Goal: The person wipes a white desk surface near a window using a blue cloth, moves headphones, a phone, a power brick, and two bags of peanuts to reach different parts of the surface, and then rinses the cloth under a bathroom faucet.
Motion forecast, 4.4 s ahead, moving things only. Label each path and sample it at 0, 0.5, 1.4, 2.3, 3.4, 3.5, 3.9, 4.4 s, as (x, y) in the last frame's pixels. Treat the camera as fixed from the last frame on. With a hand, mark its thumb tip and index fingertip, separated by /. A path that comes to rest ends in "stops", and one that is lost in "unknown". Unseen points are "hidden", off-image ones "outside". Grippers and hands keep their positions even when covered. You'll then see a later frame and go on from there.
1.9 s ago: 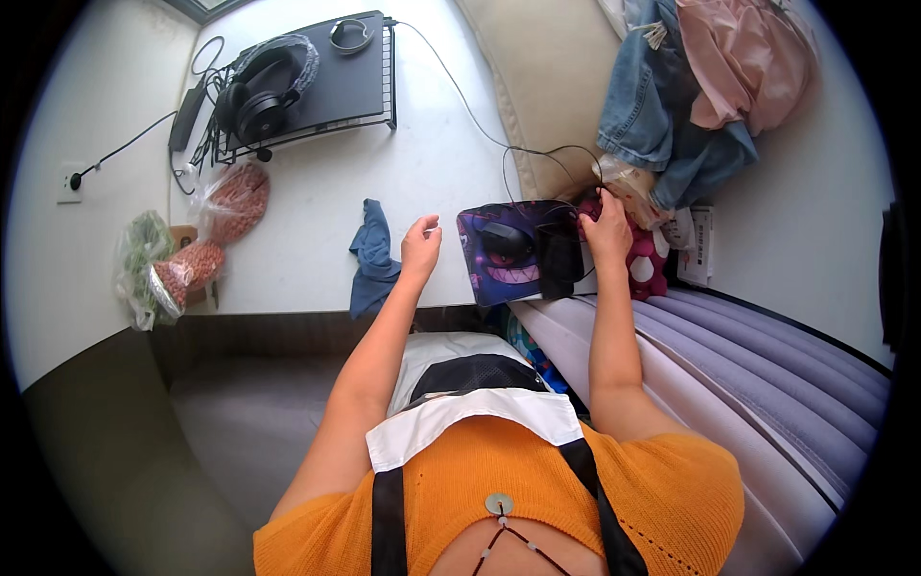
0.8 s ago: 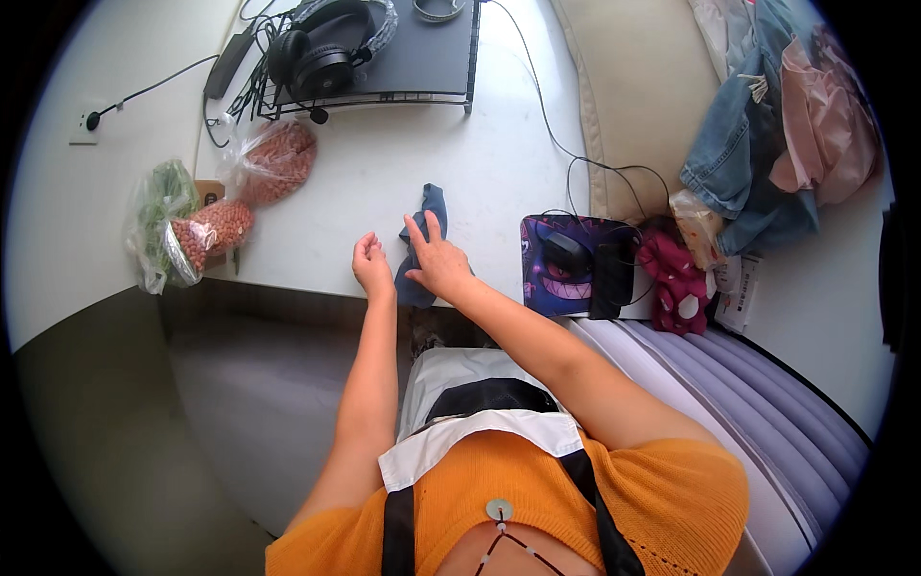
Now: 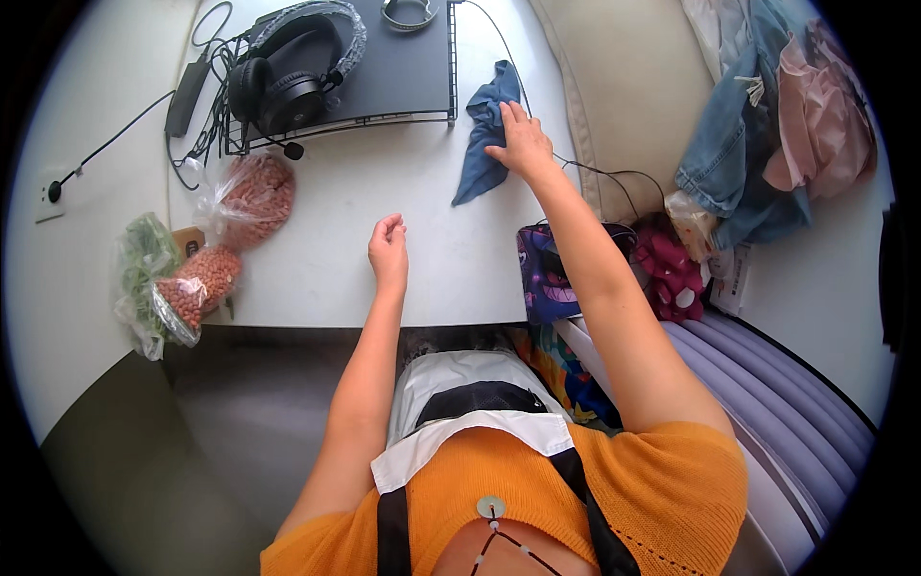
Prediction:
blue cloth: (486, 132) (494, 177) (521, 166) (480, 270) (477, 228) (479, 220) (480, 232) (482, 233)
left hand: (398, 228)/(399, 217) (412, 241)/(414, 231) (391, 249)/(393, 237) (395, 263)/(398, 252) stops
right hand: (499, 149)/(508, 107) (493, 198)/(512, 184) (498, 178)/(512, 139) (484, 298)/(468, 265) (476, 254)/(485, 215) (477, 243)/(492, 207) (483, 253)/(491, 217) (483, 253)/(494, 217)

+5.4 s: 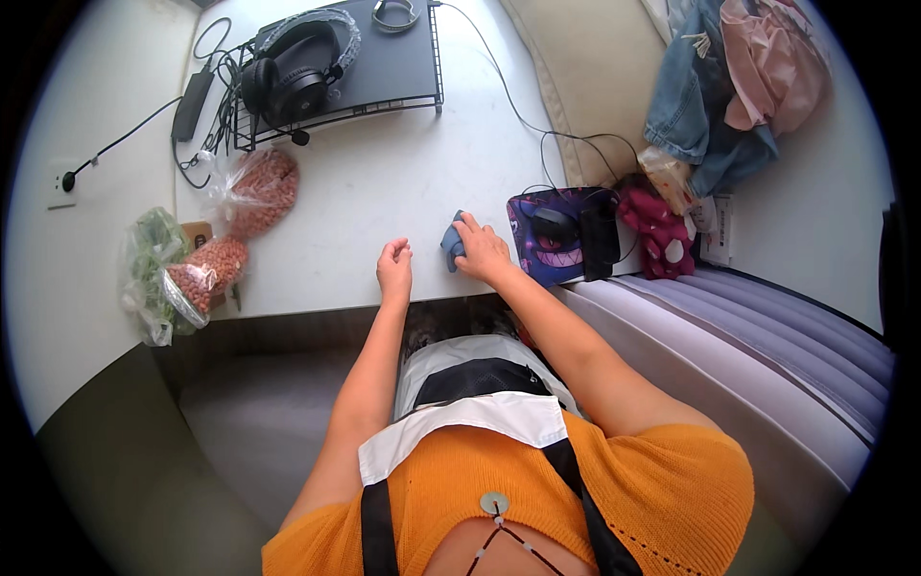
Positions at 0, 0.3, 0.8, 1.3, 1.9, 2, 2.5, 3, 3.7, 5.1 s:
blue cloth: (455, 240) (455, 237) (473, 208) (481, 204) (479, 210) (492, 175) (467, 136) (509, 65) (496, 131) (351, 208)
left hand: (403, 248)/(403, 239) (402, 248)/(402, 239) (401, 250)/(400, 240) (398, 247)/(397, 238) (399, 247)/(399, 239) (400, 246)/(399, 237) (402, 230)/(403, 223) (399, 208)/(400, 202) (397, 211)/(400, 204) (321, 282)/(322, 274)
right hand: (464, 261)/(459, 225) (464, 257)/(458, 221) (474, 222)/(488, 190) (484, 220)/(496, 187) (481, 222)/(487, 184) (488, 182)/(502, 148) (473, 149)/(454, 131) (518, 76)/(515, 56) (499, 142)/(501, 114) (363, 219)/(339, 206)

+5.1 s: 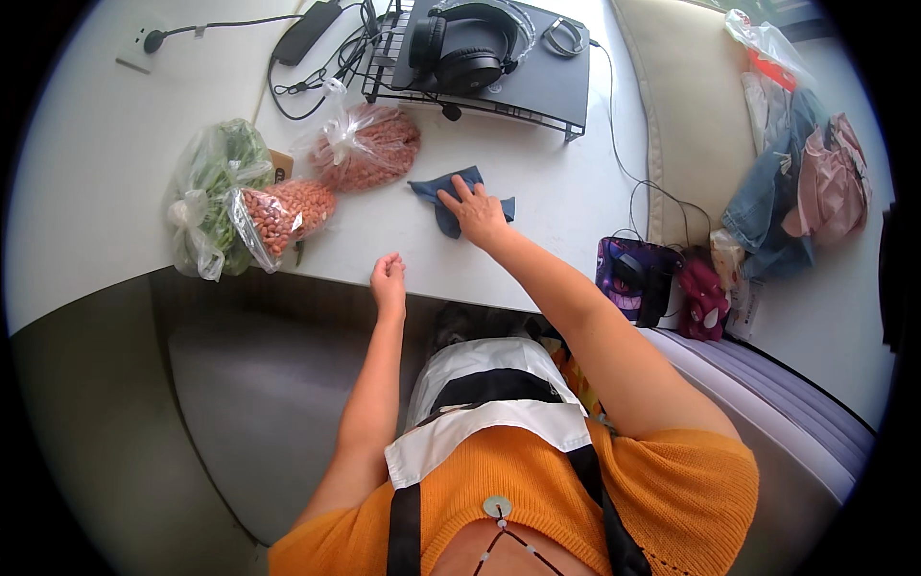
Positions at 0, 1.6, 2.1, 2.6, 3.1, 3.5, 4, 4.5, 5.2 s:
blue cloth: (455, 199) (364, 278) (555, 279) (454, 306) (357, 297) (278, 299) (231, 338) (268, 357) (259, 361)
small green pen-like tool: (299, 251) (299, 251) (299, 251) (299, 251) (299, 251) (299, 251) (299, 251) (299, 251) (309, 232)
left hand: (396, 262)/(396, 254) (322, 276)/(326, 267) (378, 275)/(382, 267) (363, 295)/(368, 286) (302, 357)/(301, 341) (245, 364)/(240, 346) (229, 352)/(236, 334) (255, 357)/(258, 348) (248, 363)/(251, 354)
right hand: (464, 214)/(443, 193) (379, 298)/(357, 276) (556, 300)/(571, 276) (468, 302)/(458, 280) (369, 297)/(358, 269) (284, 300)/(286, 277) (240, 350)/(244, 322) (332, 246)/(341, 234) (317, 238)/(323, 213)

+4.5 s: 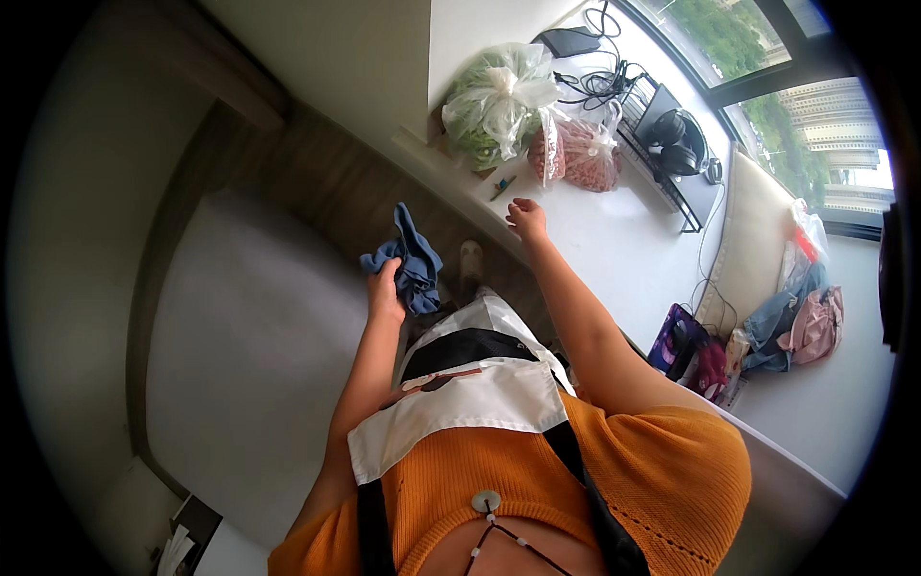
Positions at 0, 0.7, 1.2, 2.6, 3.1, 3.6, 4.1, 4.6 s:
blue cloth: (409, 265) (388, 264) (388, 264) (210, 237) (232, 254) (229, 262) (247, 277) (236, 307)
left hand: (397, 257)/(396, 251) (377, 259)/(376, 253) (376, 259)/(375, 252) (196, 245)/(204, 241) (221, 267)/(223, 263) (224, 275)/(227, 270) (243, 291)/(246, 294) (231, 323)/(229, 323)
right hand: (507, 205)/(512, 201) (486, 191)/(504, 176) (500, 192)/(512, 187) (209, 137)/(212, 145) (205, 186)/(216, 191) (199, 192)/(208, 193) (185, 217)/(196, 218) (184, 231)/(200, 232)

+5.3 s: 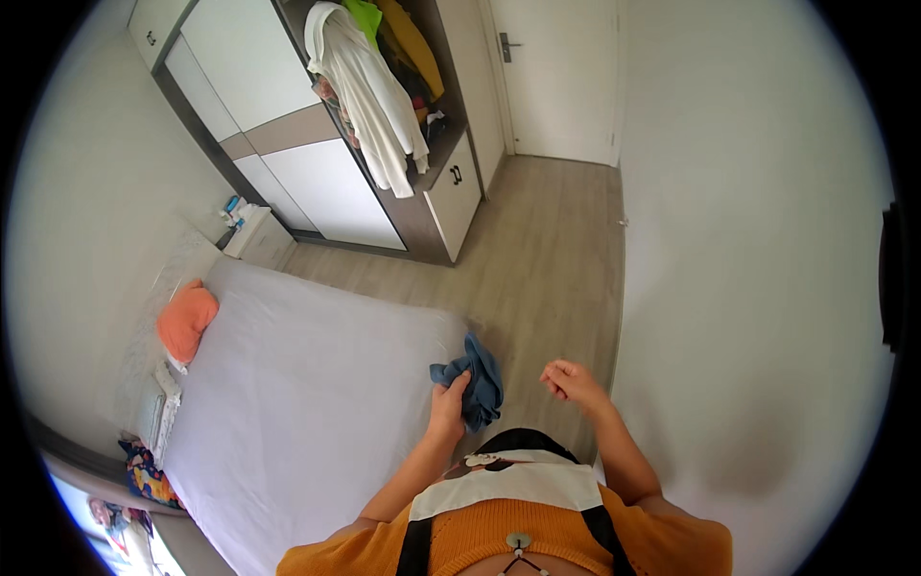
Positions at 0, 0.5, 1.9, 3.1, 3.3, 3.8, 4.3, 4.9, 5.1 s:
blue cloth: (475, 382) (504, 288) (525, 63) (520, 53) (519, 54) (517, 50) (516, 47) (512, 30) (507, 23)
white door with dark handle: (561, 75) (561, 75) (561, 75) (543, 11) (544, 9) (539, 7) (543, 11) outside outside
left hand: (465, 374)/(470, 370) (495, 280)/(499, 280) (520, 59)/(520, 62) (515, 52)/(514, 54) (515, 53)/(513, 55) (513, 48)/(511, 50) (512, 45)/(509, 47) (510, 28)/(506, 30) (505, 20)/(499, 22)
right hand: (547, 368)/(542, 380) (577, 281)/(571, 288) (559, 50)/(559, 55) (533, 60)/(533, 60) (533, 57)/(533, 59) (534, 55)/(533, 57) (532, 55)/(531, 56) (516, 22)/(512, 21) (507, 8)/(503, 3)

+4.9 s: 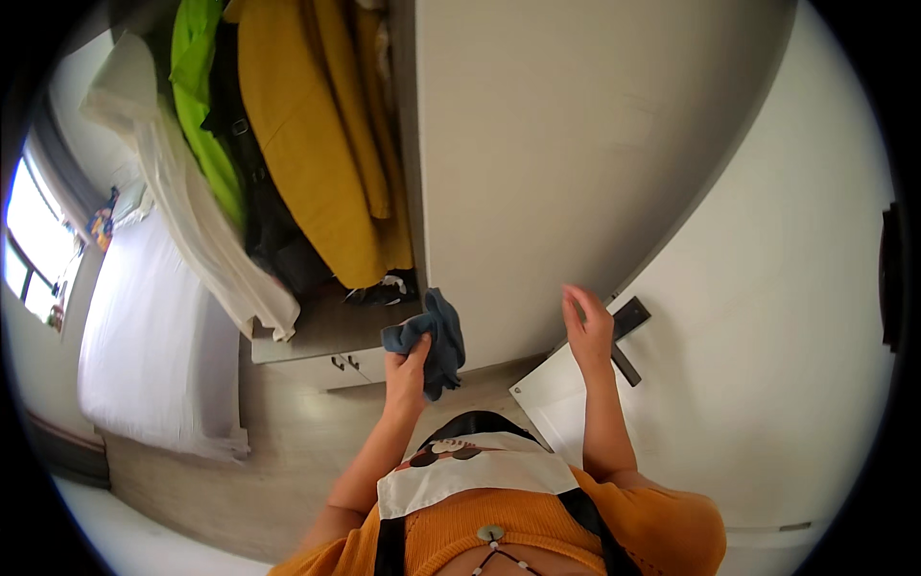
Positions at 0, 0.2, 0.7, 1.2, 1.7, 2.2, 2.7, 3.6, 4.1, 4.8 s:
blue cloth: (435, 341) (429, 318) (435, 298) (425, 307) (440, 308) (428, 327) (386, 326) (546, 340) (643, 309) (722, 272)
white door with dark handle: (748, 346) (748, 346) (748, 346) (748, 346) (732, 286) (699, 397) (727, 538) (727, 538) (727, 538) hidden
left hand: (423, 335)/(424, 324) (417, 312)/(413, 299) (429, 294)/(420, 278) (418, 302)/(411, 284) (429, 303)/(424, 285) (413, 312)/(415, 296) (364, 309)/(366, 292) (535, 303)/(543, 290) (645, 286)/(645, 275) (726, 262)/(723, 251)
right hand: (569, 301)/(568, 287) (582, 246)/(594, 218) (588, 150)/(626, 124) (618, 162)/(625, 144) (683, 213)/(708, 217) (660, 314)/(690, 322) (432, 330)/(426, 301) (589, 380)/(589, 370) (669, 334)/(670, 325) (727, 279)/(724, 273)

